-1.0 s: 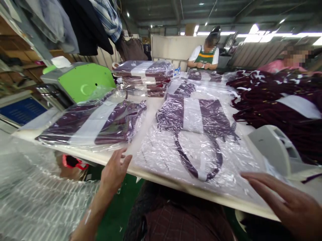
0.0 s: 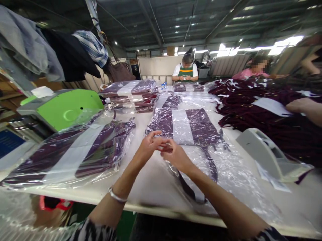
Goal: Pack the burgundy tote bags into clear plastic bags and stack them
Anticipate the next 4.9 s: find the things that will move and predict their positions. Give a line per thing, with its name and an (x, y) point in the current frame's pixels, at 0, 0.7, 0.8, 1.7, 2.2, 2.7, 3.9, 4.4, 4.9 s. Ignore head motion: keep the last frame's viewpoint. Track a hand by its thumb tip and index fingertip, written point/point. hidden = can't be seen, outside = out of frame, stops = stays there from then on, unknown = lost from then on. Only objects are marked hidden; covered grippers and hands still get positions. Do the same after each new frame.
left hand: (158, 136)/(158, 132) (166, 141)/(164, 139) (166, 140)/(163, 137) (170, 138)/(166, 141) (173, 137)/(168, 140) unknown
right hand: (159, 154)/(161, 142) (174, 134)/(177, 137) (175, 136)/(179, 138) (212, 141)/(212, 142) (296, 155)/(294, 161) outside/(321, 171) (179, 142)/(186, 141) unknown

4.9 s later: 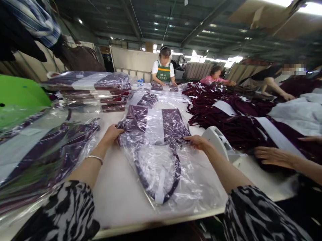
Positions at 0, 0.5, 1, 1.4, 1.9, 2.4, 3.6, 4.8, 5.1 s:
burgundy tote bag in clear plastic bag: (155, 137) (151, 142) (151, 142) (151, 142) (151, 143) (151, 142) (150, 140) (150, 135) (149, 137)
left hand: (123, 129)/(120, 126) (163, 174)/(165, 167) (166, 215)/(157, 197) (158, 208)/(148, 189) (152, 189)/(160, 172) (162, 178)/(161, 166) (151, 182)/(151, 189) (144, 139)/(143, 141) (142, 139)/(141, 140)
right hand: (181, 138)/(187, 140) (185, 173)/(188, 173) (181, 162)/(176, 156) (178, 164)/(180, 166) (177, 190)/(174, 189) (184, 197)/(174, 195) (162, 150)/(163, 155) (146, 142)/(148, 146) (162, 146)/(164, 148)

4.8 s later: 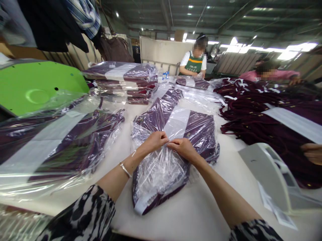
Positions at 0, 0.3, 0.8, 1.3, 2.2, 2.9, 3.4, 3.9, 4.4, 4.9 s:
right hand: (169, 145)/(170, 149) (187, 154)/(189, 157) (206, 157)/(206, 159) outside outside (168, 146)/(170, 143) (172, 137)/(173, 125) (308, 176)/(308, 182) outside unknown

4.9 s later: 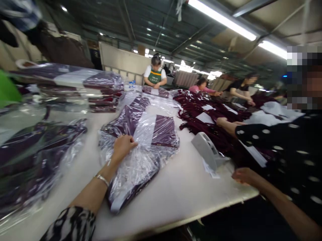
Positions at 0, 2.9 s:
burgundy tote bag in clear plastic bag: (141, 141) (78, 71)
left hand: (135, 142)/(133, 144) (64, 72)/(64, 72)

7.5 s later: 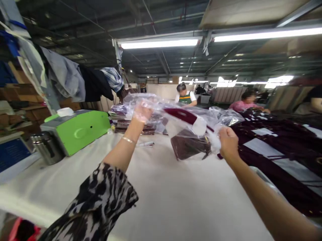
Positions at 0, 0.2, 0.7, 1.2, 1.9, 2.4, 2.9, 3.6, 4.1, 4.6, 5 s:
burgundy tote bag in clear plastic bag: (186, 131) (169, 157) (161, 176) (161, 178) (162, 175) stops
small white tag card: (200, 127) (196, 155) (181, 176) (182, 178) (182, 178) (181, 177) (181, 174) (183, 175) (206, 177) (204, 181) (198, 168)
left hand: (146, 97)/(147, 104) (131, 168)/(127, 171) (112, 216)/(117, 216) outside/(109, 238) outside (161, 146)/(161, 148) (176, 176)/(183, 169) (173, 164)/(178, 160) (162, 162)/(169, 159) (143, 206)/(143, 182) (119, 185)/(118, 186)
right hand: (219, 128)/(219, 133) (206, 170)/(206, 175) (208, 194)/(207, 195) unknown

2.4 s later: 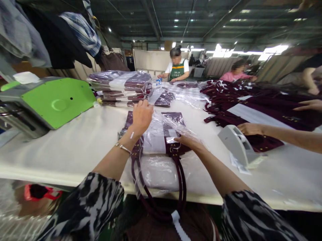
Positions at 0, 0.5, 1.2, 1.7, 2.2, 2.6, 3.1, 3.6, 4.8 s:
burgundy tote bag in clear plastic bag: (155, 139) (155, 139) (155, 141) (155, 139) (155, 137) (154, 137) (154, 137) (159, 132) (164, 116)
small white tag card: (172, 137) (171, 136) (174, 134) (194, 133) (192, 136) (188, 126) (196, 133) (197, 123) hidden
left hand: (153, 110)/(153, 112) (167, 135)/(174, 129) (165, 129)/(169, 126) (154, 127)/(161, 124) (139, 160)/(137, 143) (115, 147)/(114, 149) (137, 192)/(149, 180) (144, 112)/(141, 116) unknown
right hand: (175, 138)/(175, 133) (174, 143)/(173, 140) (177, 139)/(178, 139) (187, 138)/(187, 138) (184, 139)/(184, 140) (180, 127)/(183, 128) (185, 137)/(185, 136) (188, 124)/(187, 124) (186, 123)/(187, 122)

